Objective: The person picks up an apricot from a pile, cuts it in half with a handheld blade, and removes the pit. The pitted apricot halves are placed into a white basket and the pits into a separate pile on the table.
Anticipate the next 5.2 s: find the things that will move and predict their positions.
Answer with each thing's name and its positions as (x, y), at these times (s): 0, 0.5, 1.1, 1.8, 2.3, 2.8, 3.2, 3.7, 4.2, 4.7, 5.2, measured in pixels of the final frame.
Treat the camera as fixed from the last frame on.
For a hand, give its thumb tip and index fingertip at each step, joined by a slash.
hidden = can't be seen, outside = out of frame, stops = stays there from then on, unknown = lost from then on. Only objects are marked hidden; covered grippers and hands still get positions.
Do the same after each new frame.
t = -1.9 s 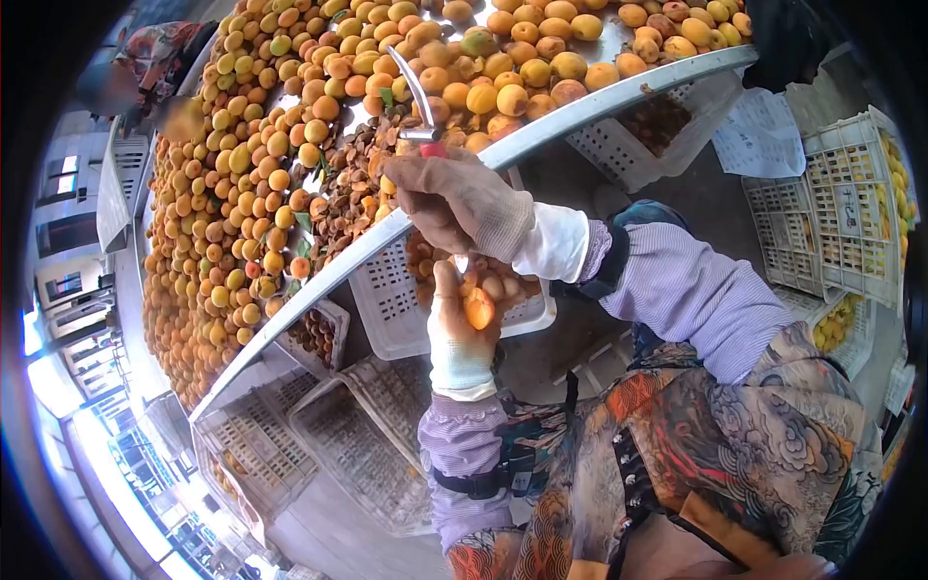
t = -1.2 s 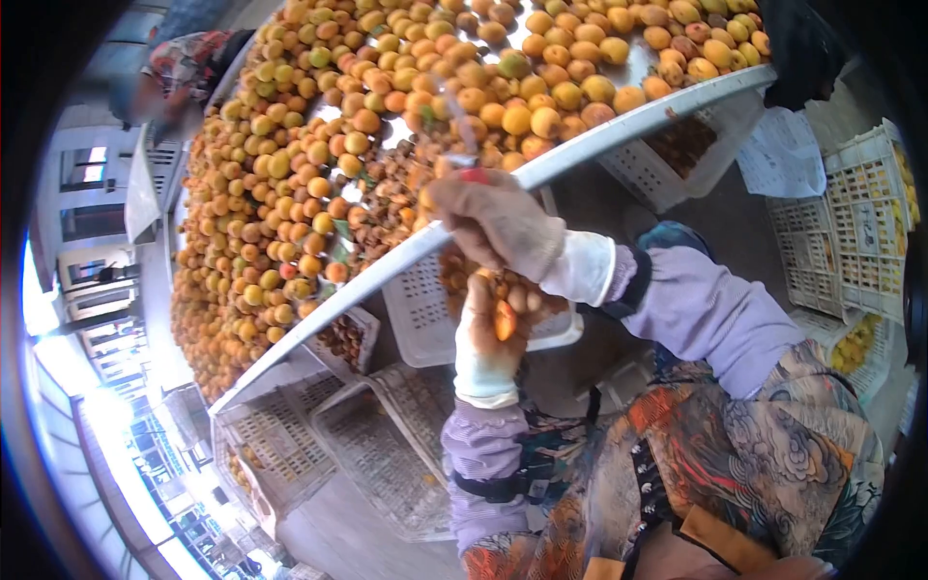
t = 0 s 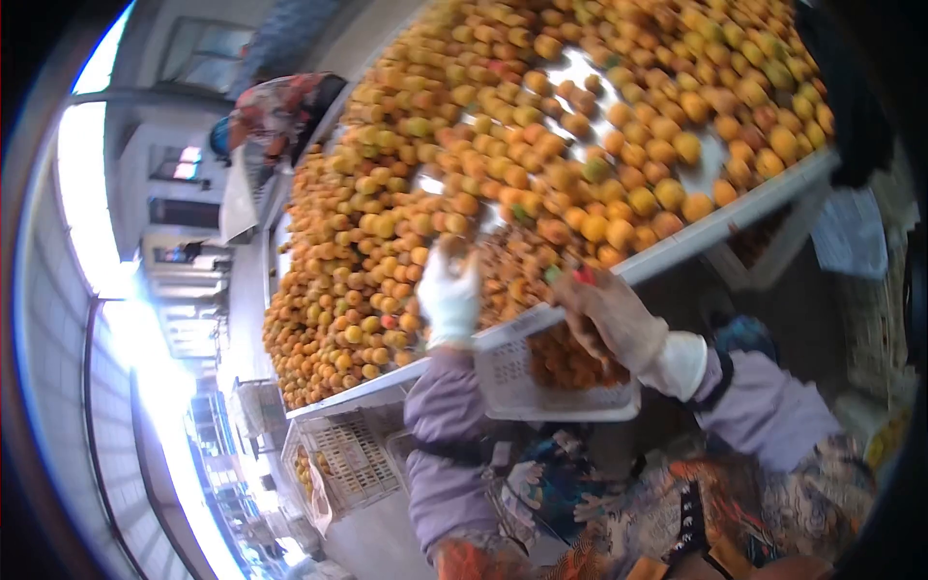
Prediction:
red-handled curved knife: (583, 270) (591, 249) (522, 346) (508, 353) (524, 357) (537, 355) (518, 363) (523, 376) (531, 376) (528, 372) (524, 378)
orange apricot: hidden (452, 210) (485, 349) (496, 359) (513, 362) (519, 362) (490, 363) (490, 363) (497, 363) (507, 365) (505, 368)
left hand: (475, 250)/(455, 241) (482, 208)/(460, 197) (476, 371)/(468, 327) (469, 376)/(481, 336) (480, 372)/(507, 337) (497, 372)/(516, 341) (464, 371)/(488, 346) (471, 381)/(480, 339) (476, 380)/(490, 340) (487, 379)/(508, 338) (478, 376)/(500, 345)
right hand: (564, 279)/(565, 305) (585, 259)/(571, 286) (538, 355)/(538, 377) (521, 359)/(526, 389) (531, 363)/(546, 394) (546, 350)/(544, 393) (532, 354)/(536, 400) (530, 380)/(546, 408) (534, 385)/(555, 410) (539, 396)/(552, 402) (535, 394)/(548, 411)

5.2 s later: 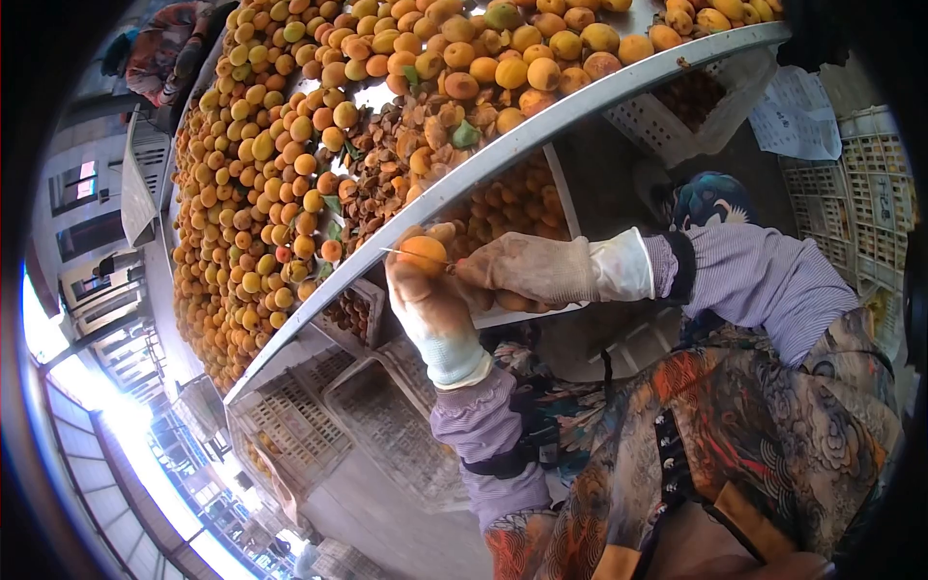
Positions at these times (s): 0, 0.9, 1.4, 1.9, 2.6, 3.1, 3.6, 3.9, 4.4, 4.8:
red-handled curved knife: (448, 265) (439, 271) (444, 270) (441, 191) (436, 215) (429, 205) (455, 107) (467, 102) (445, 146) (444, 142)
orange apricot: (420, 258) (413, 261) (420, 256) (413, 260) (438, 266) (432, 266) (460, 261) (479, 261) (483, 259) (484, 253)
left hand: (384, 274)/(409, 232) (396, 275)/(407, 238) (380, 268)/(414, 234) (398, 287)/(396, 241) (412, 272)/(429, 245) (415, 274)/(409, 240) (454, 268)/(436, 245) (480, 268)/(470, 238) (498, 264)/(479, 232) (501, 256)/(484, 231)
right hand: (468, 283)/(490, 305) (454, 287)/(485, 315) (470, 299)/(482, 300) (442, 245)/(445, 237) (432, 258)/(430, 238) (428, 235)/(432, 231) (437, 162)/(443, 164) (436, 154)/(446, 169) (412, 193)/(424, 201) (410, 181)/(429, 193)

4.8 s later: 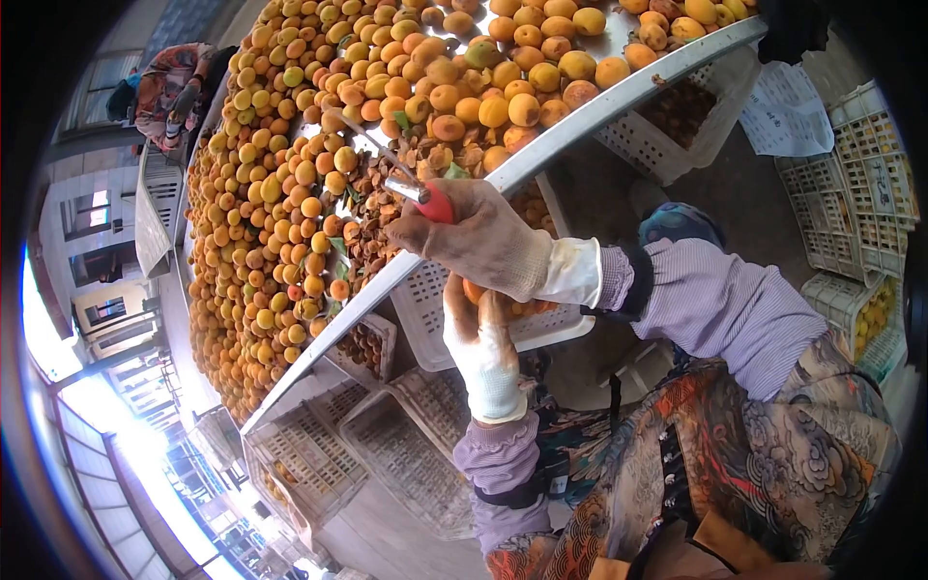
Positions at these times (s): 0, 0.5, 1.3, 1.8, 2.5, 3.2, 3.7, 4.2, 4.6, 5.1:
red-handled curved knife: (422, 193) (434, 175) (456, 143) (431, 182) (454, 140) (531, 49) (562, 24) (570, 16) (583, 27) (601, 18)
orange apricot: (476, 290) (474, 288) (476, 288) (480, 291) (466, 309) (421, 296) hidden hidden hidden hidden
left hand: (490, 292)/(475, 269) (476, 289)/(468, 262) (488, 291)/(464, 260) (497, 291)/(473, 269) (474, 292)/(471, 281) (416, 270)/(426, 274) (388, 233)/(376, 221) (424, 52)/(389, 40) (425, 82)/(407, 75) (430, 43)/(405, 33)
right hand: (393, 232)/(413, 240) (397, 221)/(415, 229) (429, 178)/(431, 201) (405, 214)/(412, 225) (427, 175)/(421, 191) (499, 65)/(496, 100) (538, 39)/(528, 70) (566, 20)/(538, 67) (573, 49)/(557, 71) (607, 29)/(570, 66)

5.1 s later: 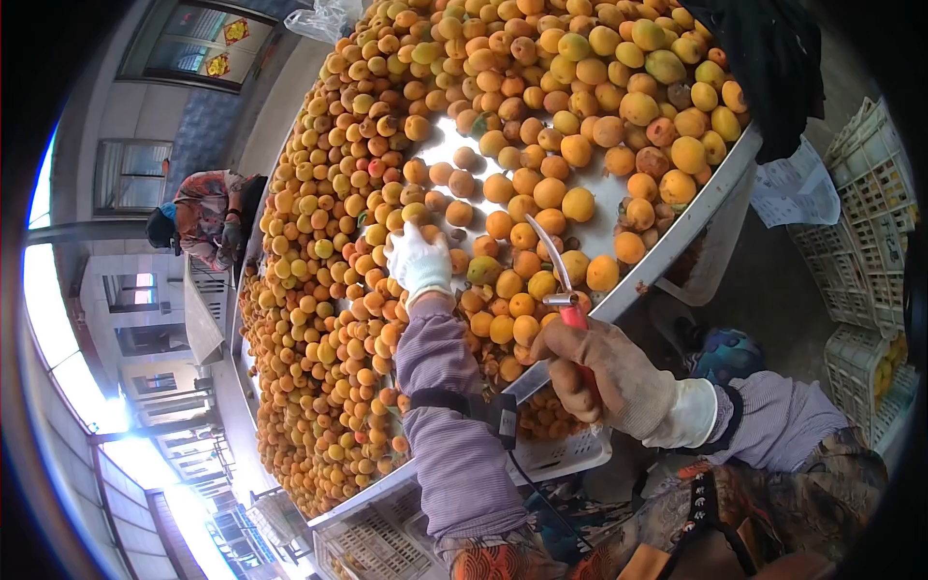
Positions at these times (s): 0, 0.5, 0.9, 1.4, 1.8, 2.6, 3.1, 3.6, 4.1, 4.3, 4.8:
red-handled curved knife: (568, 300) (520, 358) (472, 463) (452, 483) (461, 489) (465, 487) (468, 487) (472, 484) (467, 503) (469, 502) (476, 493)
orange apricot: (428, 235) (404, 298) (438, 455) (444, 470) (444, 479) (446, 482) (448, 477) (453, 475) (449, 484) stops
left hand: (439, 236)/(414, 225) (406, 298)/(393, 281) (438, 474)/(422, 440) (441, 492)/(420, 459) (442, 500)/(420, 462) (447, 503)/(428, 460) (435, 495)/(443, 452) (432, 495)/(462, 457) (434, 506)/(458, 464) (435, 508)/(453, 463) (435, 503)/(446, 464)
right hand: (568, 333)/(541, 363) (519, 381)/(511, 376) (482, 476)/(498, 492) (457, 491)/(478, 504) (469, 495)/(493, 509) (473, 494)/(495, 507) (471, 504)/(491, 502) (475, 504)/(480, 491) (472, 522)/(487, 516) (472, 518)/(488, 515) (481, 496)/(505, 516)

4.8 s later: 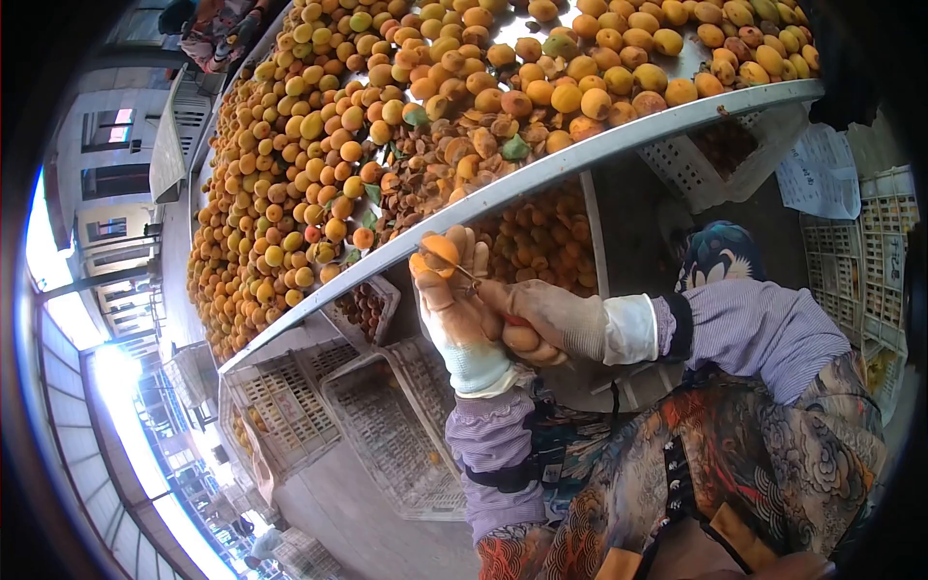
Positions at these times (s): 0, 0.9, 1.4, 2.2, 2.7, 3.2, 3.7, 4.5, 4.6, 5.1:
red-handled curved knife: (480, 283) (483, 236) (486, 229) (490, 222) (517, 132) (505, 159) (519, 134) (591, 74) (591, 79) (624, 64)
orange apricot: (435, 260) (470, 273) (475, 263) (479, 258) (485, 282) (517, 287) (526, 287) (499, 265) (457, 240) (441, 266)
left hand: (416, 284)/(441, 239) (439, 275)/(451, 244) (482, 266)/(472, 238) (482, 271)/(467, 236) (435, 269)/(475, 243) (472, 252)/(521, 258) (480, 253)/(519, 251) (467, 225)/(490, 216) (418, 192)/(442, 195) (458, 248)/(445, 240)
right hand: (488, 287)/(510, 332) (491, 283)/(487, 262) (501, 272)/(497, 254) (503, 252)/(504, 239) (496, 179)/(492, 179) (467, 186)/(470, 217) (484, 152)/(501, 197) (548, 81)/(527, 102) (555, 85)/(531, 103) (596, 79)/(594, 118)

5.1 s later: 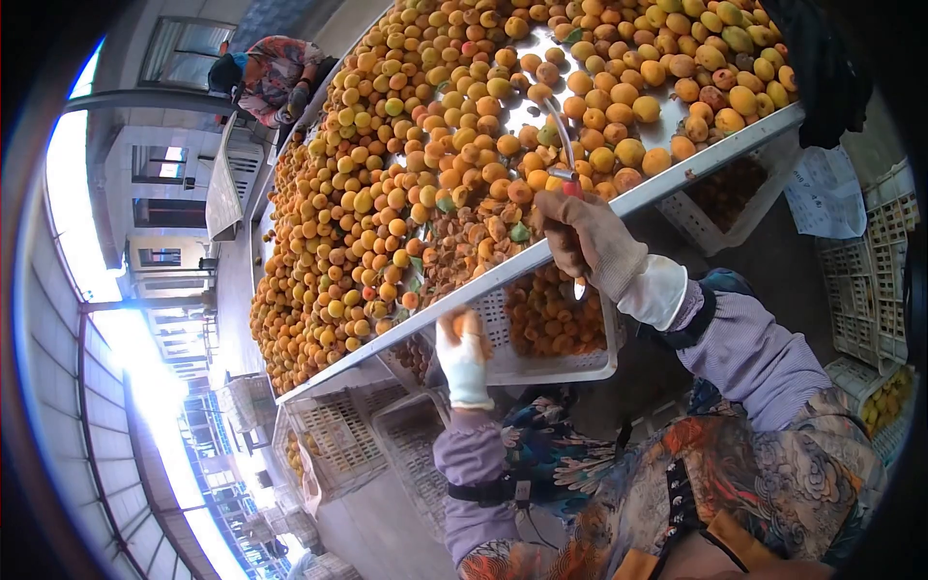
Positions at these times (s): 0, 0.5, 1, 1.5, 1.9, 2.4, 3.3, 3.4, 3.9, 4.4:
red-handled curved knife: (570, 177) (615, 179) (640, 136) (602, 161) (509, 316) (496, 334) stops
yellow apricot: hidden hidden (507, 82) (497, 109) (467, 310) (463, 325) (469, 325) (468, 327) (467, 324) (461, 323)
left hand: (475, 314)/(467, 307) (465, 223)/(446, 205) (518, 96)/(497, 67) (500, 115)/(486, 96) (461, 326)/(452, 288) (464, 343)/(455, 302) (463, 339)/(460, 304) (457, 341)/(464, 305) (462, 341)/(466, 305) (442, 336)/(460, 307)
right hand: (547, 196)/(549, 225) (601, 197)/(592, 218) (627, 149)/(598, 174) (608, 173)/(589, 178) (520, 319)/(520, 337) (500, 343)/(508, 360) (503, 346)/(513, 365) stops

